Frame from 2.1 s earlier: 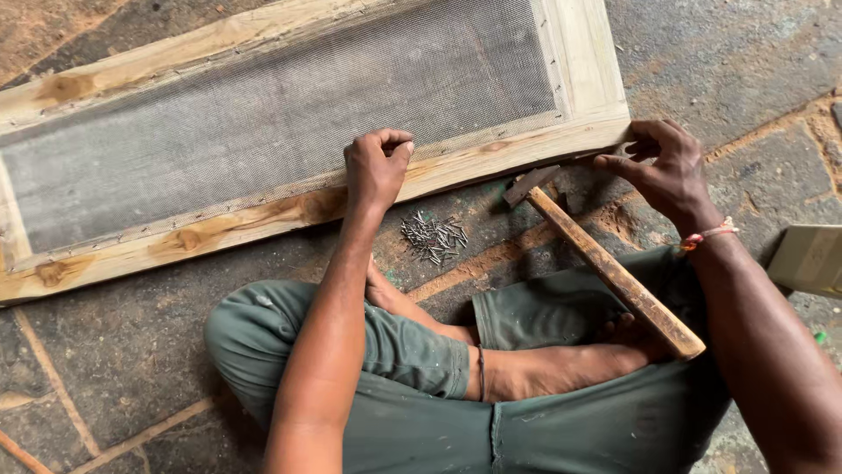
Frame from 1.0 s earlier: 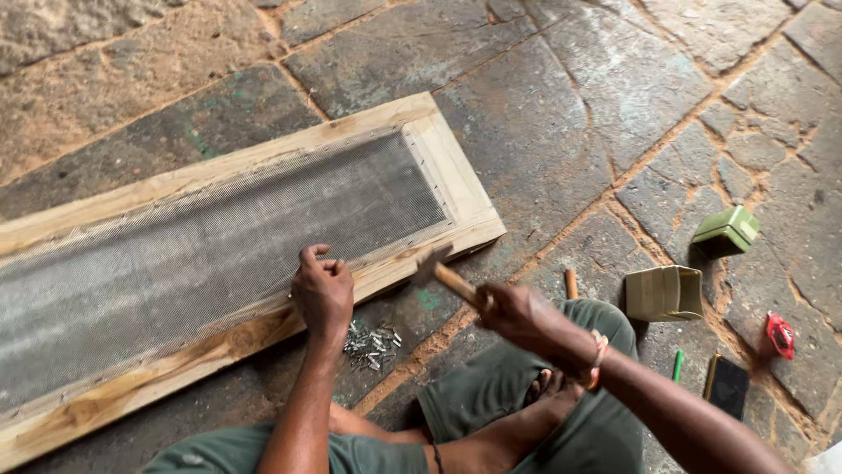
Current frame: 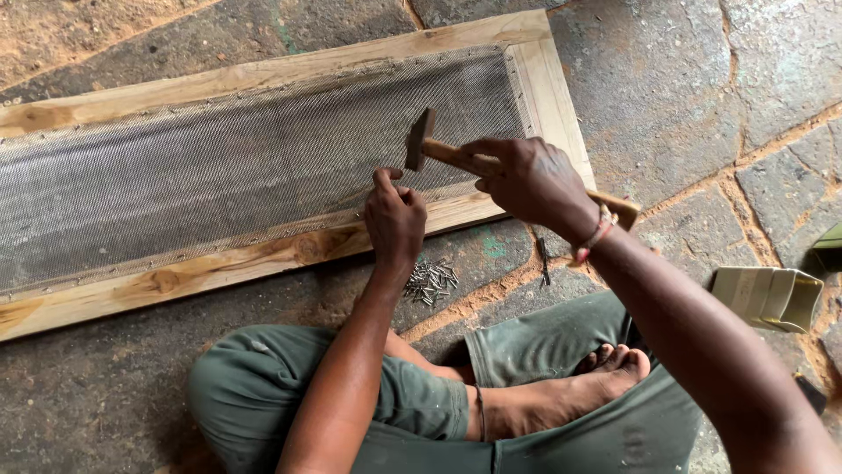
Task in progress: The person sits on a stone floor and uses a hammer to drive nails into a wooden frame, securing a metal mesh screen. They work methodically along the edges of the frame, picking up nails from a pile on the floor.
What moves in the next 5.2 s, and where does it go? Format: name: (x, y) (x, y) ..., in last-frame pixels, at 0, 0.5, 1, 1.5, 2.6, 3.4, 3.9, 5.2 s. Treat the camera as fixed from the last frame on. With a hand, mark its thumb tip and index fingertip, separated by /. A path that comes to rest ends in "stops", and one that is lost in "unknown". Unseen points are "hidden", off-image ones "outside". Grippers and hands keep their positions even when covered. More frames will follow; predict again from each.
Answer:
wooden-handled hammer: (513, 174) (510, 195) (515, 212) (525, 224) (519, 249) (526, 237) (507, 218) (526, 185)
left hand: (404, 195)/(396, 178) (414, 191)/(398, 171) (412, 191)/(398, 179) (423, 186)/(417, 187) (397, 197)/(388, 188) (391, 174)/(373, 162) (382, 171)/(365, 159) (378, 167)/(365, 155)
right hand: (479, 186)/(464, 159) (482, 200)/(465, 165) (494, 213)/(474, 177) (503, 228)/(500, 191) (513, 246)/(498, 218) (513, 234)/(515, 210) (499, 224)/(489, 206) (496, 174)/(477, 170)

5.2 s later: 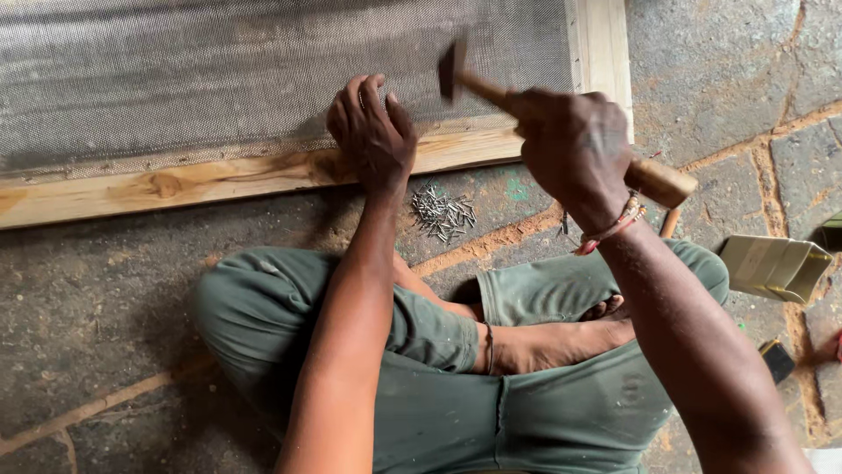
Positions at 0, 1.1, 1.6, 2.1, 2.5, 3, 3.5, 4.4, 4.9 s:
wooden-handled hammer: (555, 125) (528, 158) (607, 230) (621, 245) (624, 246) (615, 246) (598, 265) (539, 236) (541, 238)
left hand: (392, 89)/(378, 73) (383, 89)/(367, 75) (410, 78)/(402, 74) (446, 192)/(449, 195) (448, 189)/(446, 194) (446, 197)/(441, 198) (451, 212)/(450, 211) (452, 232)/(449, 229) (452, 229)/(448, 224)
right hand: (524, 109)/(503, 102) (515, 164)/(501, 139) (583, 226)/(589, 197) (586, 229)/(596, 205) (584, 228)/(591, 209) (579, 229)/(586, 212) (561, 245)/(569, 232) (519, 239)/(529, 225) (519, 247)/(521, 235)

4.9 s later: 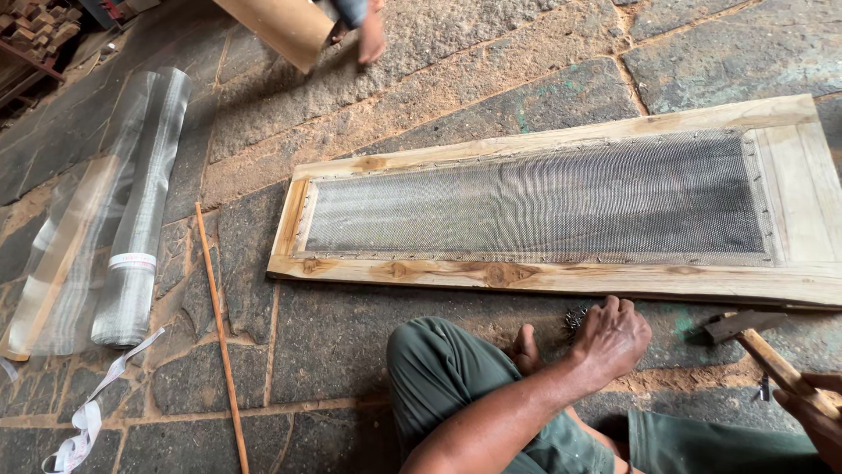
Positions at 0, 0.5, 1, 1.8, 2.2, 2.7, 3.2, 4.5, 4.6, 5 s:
wooden-handled hammer: (796, 382) (798, 387) (802, 395) (832, 450) (832, 450) (835, 414) outside (799, 258) (794, 263) (759, 297)
wooden frame with mesh screen: (526, 201) (526, 201) (526, 201) (472, 209) (460, 202) stops
left hand: (627, 332)/(622, 326) (630, 331)/(626, 328) (647, 319)/(656, 310) (563, 230)/(562, 226) (574, 210)/(573, 208) (629, 235)/(623, 240) (636, 238)/(624, 246) (633, 233)/(622, 248) stops
right hand: (766, 390)/(769, 375) (765, 387)/(790, 377) (774, 389)/(813, 375) (789, 317)/(833, 301) (767, 291)/(779, 281) (730, 306)/(757, 288) (758, 355)/(782, 356) (713, 215)/(688, 214) (707, 218)/(686, 209) (692, 247)/(676, 226)

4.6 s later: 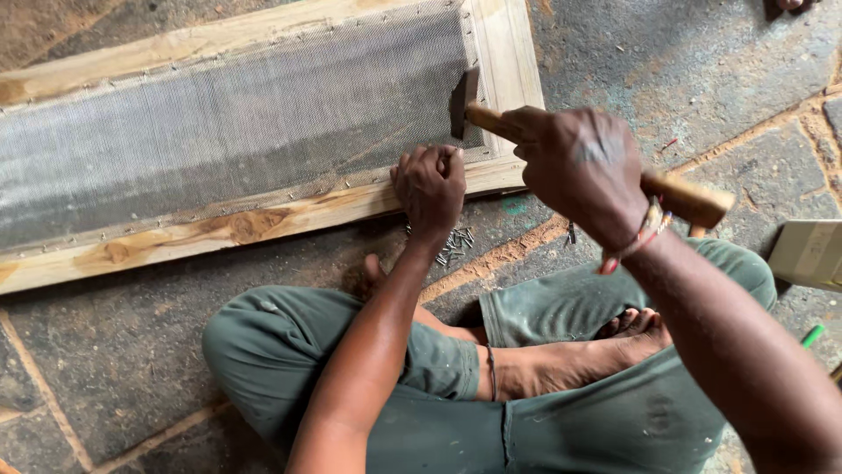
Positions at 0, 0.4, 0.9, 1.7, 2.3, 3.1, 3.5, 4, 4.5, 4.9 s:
wooden-handled hammer: (585, 158) (563, 194) (556, 202) (534, 216) (549, 200) (558, 136) (565, 207) (544, 215) (561, 193) (550, 210)
left hand: (454, 152)/(450, 162) (454, 151)/(448, 160) (459, 164)/(452, 169) (380, 147)/(362, 128) stops
right hand: (532, 136)/(511, 126) (522, 172)/(506, 150) (526, 189)/(511, 169) (496, 210)/(485, 184) (502, 202)/(489, 185) (495, 143)/(471, 134) (506, 198)/(477, 172) (517, 211)/(497, 194) stops

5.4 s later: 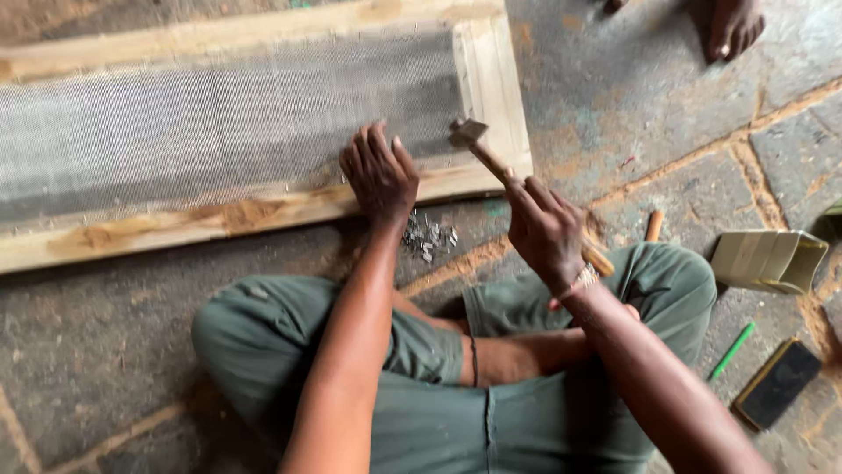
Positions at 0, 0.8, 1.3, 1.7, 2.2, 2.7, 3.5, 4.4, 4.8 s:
wooden-handled hammer: (531, 198) (597, 211) (595, 213) (595, 224) (587, 221) (580, 228) (566, 233) stops
left hand: (393, 146)/(379, 131) (440, 161)/(439, 164) (465, 217)/(459, 217) (468, 210)/(461, 208) (446, 168)/(442, 169) (446, 169)/(435, 179) (481, 227)/(469, 217) (468, 233)/(465, 228) (483, 228)/(471, 225)
right hand: (518, 201)/(501, 178) (586, 186)/(592, 170) (573, 195)/(597, 177) (574, 201)/(599, 185) (568, 202)/(592, 184) (563, 209)/(586, 192) (372, 130)/(385, 67) (360, 146)/(369, 83) (411, 140)/(437, 82)

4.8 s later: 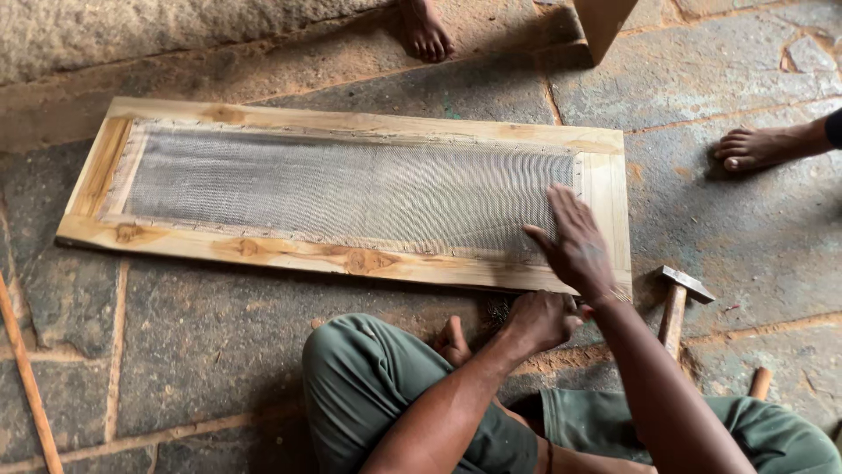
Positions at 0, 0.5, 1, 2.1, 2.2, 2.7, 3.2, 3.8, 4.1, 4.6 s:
wooden-handled hammer: (672, 329) (672, 329) (672, 329) (672, 329) (672, 329) (688, 357) (652, 314) (662, 321) (667, 321) (689, 325)
left hand: (578, 324)/(565, 319) (569, 310)/(559, 305) (521, 280)/(518, 273) (566, 315)/(565, 313) (568, 316)/(568, 313) (441, 164)/(442, 166) (398, 125)/(393, 125) (399, 129)/(393, 131) (399, 126)/(394, 127) (402, 122)/(399, 126)
right hand: (528, 232)/(556, 190) (615, 280)/(642, 269) (556, 320)/(558, 319) (573, 321)/(576, 315) (576, 321)/(582, 317) (653, 328)/(709, 319) (640, 316)/(684, 304) (649, 328)/(692, 318) (677, 316)/(682, 323) (681, 310)/(694, 307)

